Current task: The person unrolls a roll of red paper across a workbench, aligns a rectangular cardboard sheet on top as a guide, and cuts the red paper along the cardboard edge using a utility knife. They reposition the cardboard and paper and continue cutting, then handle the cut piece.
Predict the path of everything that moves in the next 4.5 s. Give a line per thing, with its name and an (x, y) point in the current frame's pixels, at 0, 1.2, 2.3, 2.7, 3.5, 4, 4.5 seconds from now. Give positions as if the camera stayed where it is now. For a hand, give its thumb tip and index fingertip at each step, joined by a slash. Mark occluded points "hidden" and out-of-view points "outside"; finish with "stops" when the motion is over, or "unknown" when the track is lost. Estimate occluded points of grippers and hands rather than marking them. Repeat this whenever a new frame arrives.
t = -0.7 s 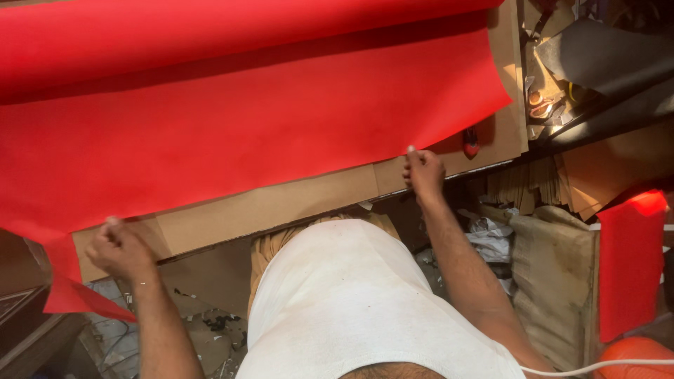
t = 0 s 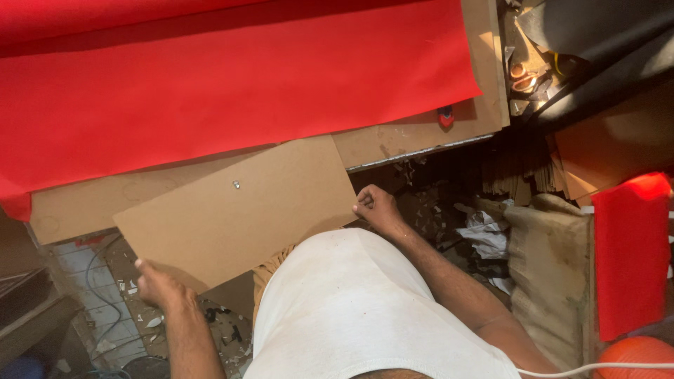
rectangular cardboard sheet: (240, 211) (326, 76) (348, 79) (349, 79) (359, 73) (356, 73) (354, 73)
teal and red utility knife: (445, 115) (491, 119) (480, 62) stops
left hand: (139, 262)/(156, 260) (265, 121)/(236, 102) (280, 152)/(263, 135) (281, 153)/(268, 135) (289, 138)/(273, 116) (284, 148)/(269, 127) (282, 149)/(267, 129)
right hand: (356, 207)/(361, 202) (484, 126)/(500, 119) (470, 110)/(473, 100) (473, 108)/(475, 100) stops

